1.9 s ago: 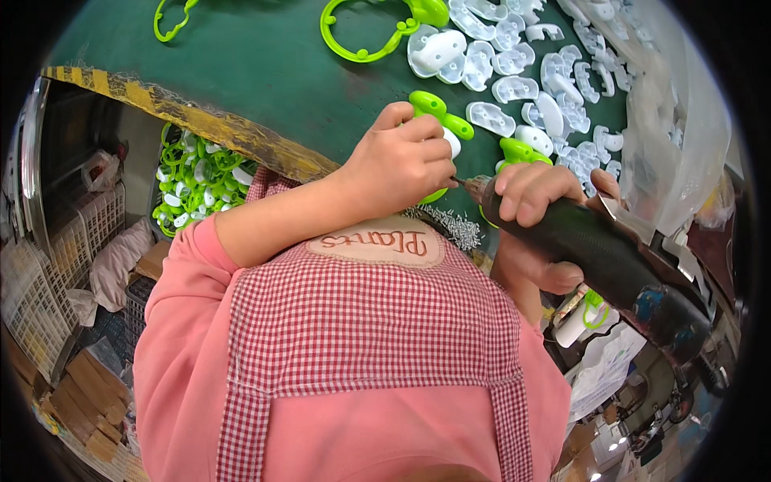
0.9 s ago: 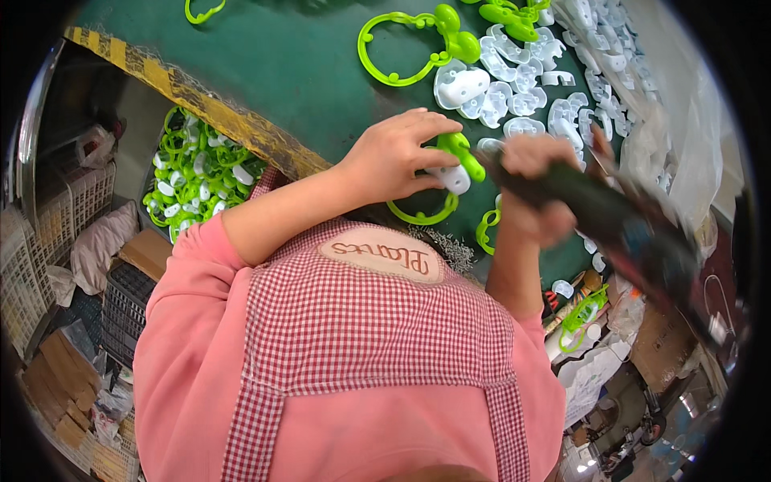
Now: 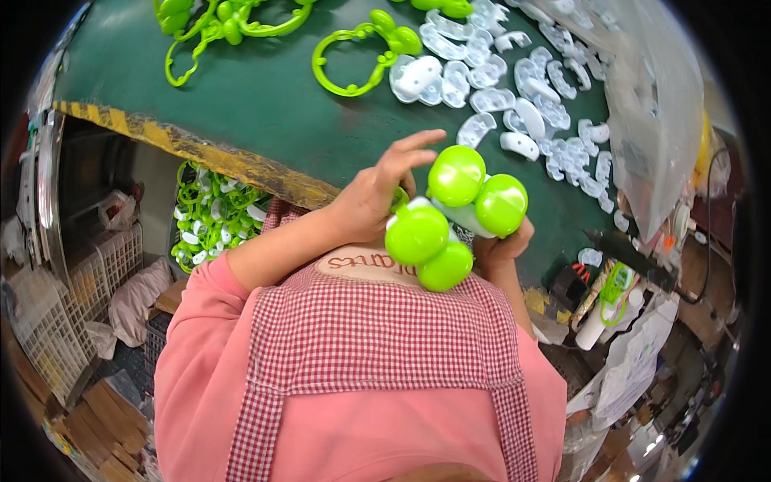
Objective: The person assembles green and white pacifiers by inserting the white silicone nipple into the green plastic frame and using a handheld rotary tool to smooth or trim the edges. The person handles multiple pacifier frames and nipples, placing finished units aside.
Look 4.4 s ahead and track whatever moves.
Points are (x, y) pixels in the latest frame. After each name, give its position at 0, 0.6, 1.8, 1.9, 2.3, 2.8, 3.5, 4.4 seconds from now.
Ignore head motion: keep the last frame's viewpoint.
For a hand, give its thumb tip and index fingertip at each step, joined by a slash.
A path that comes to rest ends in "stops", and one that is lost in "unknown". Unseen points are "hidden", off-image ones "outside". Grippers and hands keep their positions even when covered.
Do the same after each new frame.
green ring frame with white cover: (424, 241) (204, 225) hidden hidden hidden hidden hidden hidden
green ring frame with white cover: (476, 199) (217, 224) hidden hidden hidden hidden hidden hidden
green plastic ring frame: (361, 57) (361, 57) (332, 76) (347, 89) (410, 129) (395, 149) (418, 142) (421, 148)
white curved plastic cover: (476, 129) (476, 129) (476, 129) (476, 129) (483, 122) (443, 160) (414, 122) (418, 134)
left hand: (424, 212)/(427, 159) (209, 231)/(204, 233) (301, 79)/(301, 58) (323, 88)/(324, 66) (377, 99)/(390, 103) (371, 123)/(380, 121) (395, 120)/(397, 103) (406, 124)/(416, 130)
right hand: (489, 207)/(500, 198) (402, 157)/(398, 146) (486, 38)/(499, 18) (488, 34)/(503, 16) (438, 143)/(439, 111) (436, 164)/(439, 134) (432, 130)/(430, 113) (451, 142)/(439, 127)

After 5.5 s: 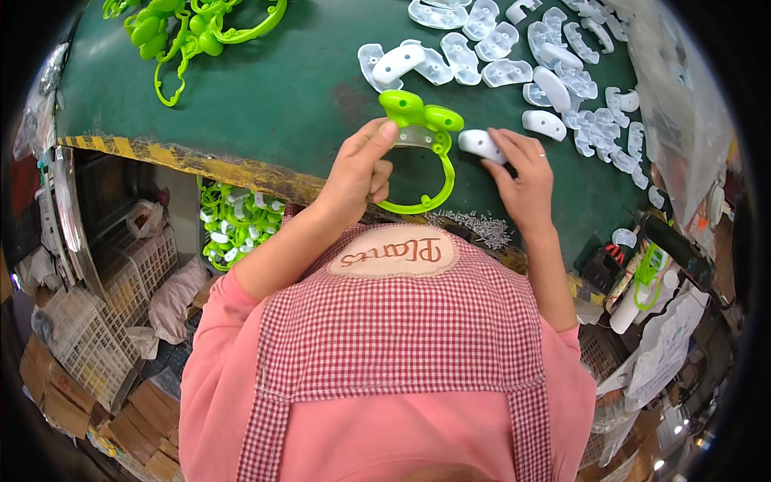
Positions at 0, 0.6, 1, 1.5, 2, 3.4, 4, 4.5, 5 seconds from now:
green plastic ring frame: (417, 152) (424, 151) (389, 144) (278, 117) stops
green plastic ring frame: outside outside outside outside (417, 93) (416, 114) (410, 143) (414, 156) (451, 162)
white curved plastic cover: (482, 145) (432, 152) (387, 149) (273, 101) stops
white curved plastic cover: hidden hidden hidden hidden (599, 31) (472, 114) (456, 168) (449, 183) (451, 145)
left hand: (386, 118)/(404, 125) (419, 144)/(415, 118) (385, 149)/(379, 117) (265, 104)/(241, 95) (377, 90)/(391, 71) (380, 96)/(400, 84) (375, 117)/(385, 100) (388, 132)/(396, 111) (428, 136)/(425, 102)
right hand: (488, 162)/(496, 131) (439, 166)/(457, 115) (411, 145)/(407, 106) outside (580, 24)/(584, 16) (485, 130)/(493, 117) (480, 143)/(470, 108) (463, 184)/(465, 159) (472, 155)/(461, 136)

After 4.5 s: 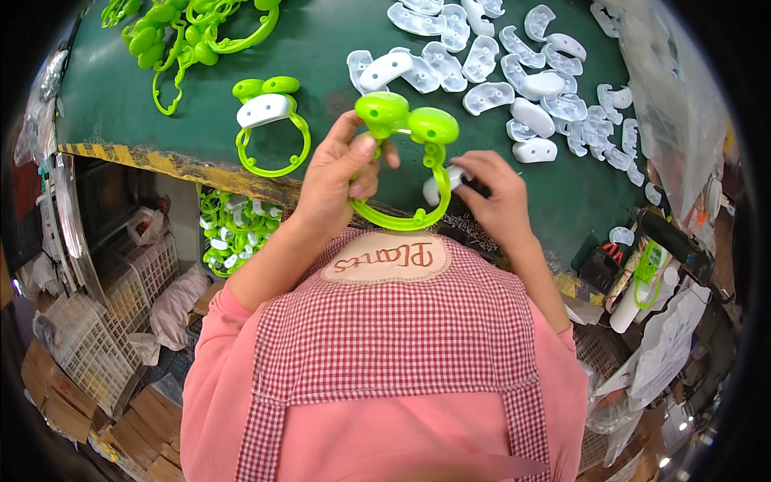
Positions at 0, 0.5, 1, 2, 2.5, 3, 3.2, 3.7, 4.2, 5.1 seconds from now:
black electric screwdriver: (675, 243) (675, 243) (675, 243) (675, 243) (675, 243) (675, 243) (675, 243) (675, 241) (613, 223) (589, 250)
green plastic ring frame: (402, 159) (440, 163) (412, 158) (403, 159) (421, 168) (433, 166) (443, 170) (433, 164) (446, 167) (446, 167)
white curved plastic cover: (441, 184) (440, 146) (412, 140) (399, 140) hidden hidden hidden hidden hidden hidden
white curved plastic cover: (488, 96) (488, 96) (476, 99) (467, 164) (436, 174) (433, 167) (445, 166) (443, 155) (454, 155) (454, 155)
left hand: (376, 136)/(385, 115) (416, 138)/(413, 106) (393, 135)/(399, 127) (364, 125)/(388, 131) (380, 125)/(409, 140) (429, 160)/(427, 135) (441, 160)/(440, 142) (430, 149)/(398, 117) (431, 148)/(404, 107) (455, 182)/(461, 165)
right hand: (456, 186)/(457, 160) (462, 156)/(451, 138) (496, 113)/(489, 84) (482, 176)/(464, 152) (465, 189)/(470, 158) (446, 180)/(477, 122) (457, 173)/(470, 123) (671, 242)/(674, 239) (590, 207)/(624, 159) (560, 285)/(621, 136)

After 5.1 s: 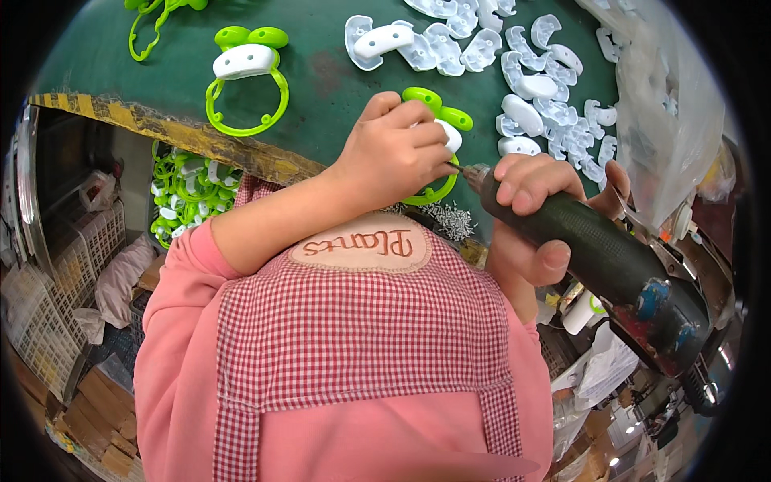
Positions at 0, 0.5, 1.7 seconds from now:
black electric screwdriver: (590, 247) (517, 182) (559, 240)
left hand: (434, 167)/(445, 150) (437, 150)/(448, 125) (431, 149)/(442, 120)
right hand: (563, 278)/(625, 148) (477, 187)/(523, 108) (547, 250)/(610, 122)

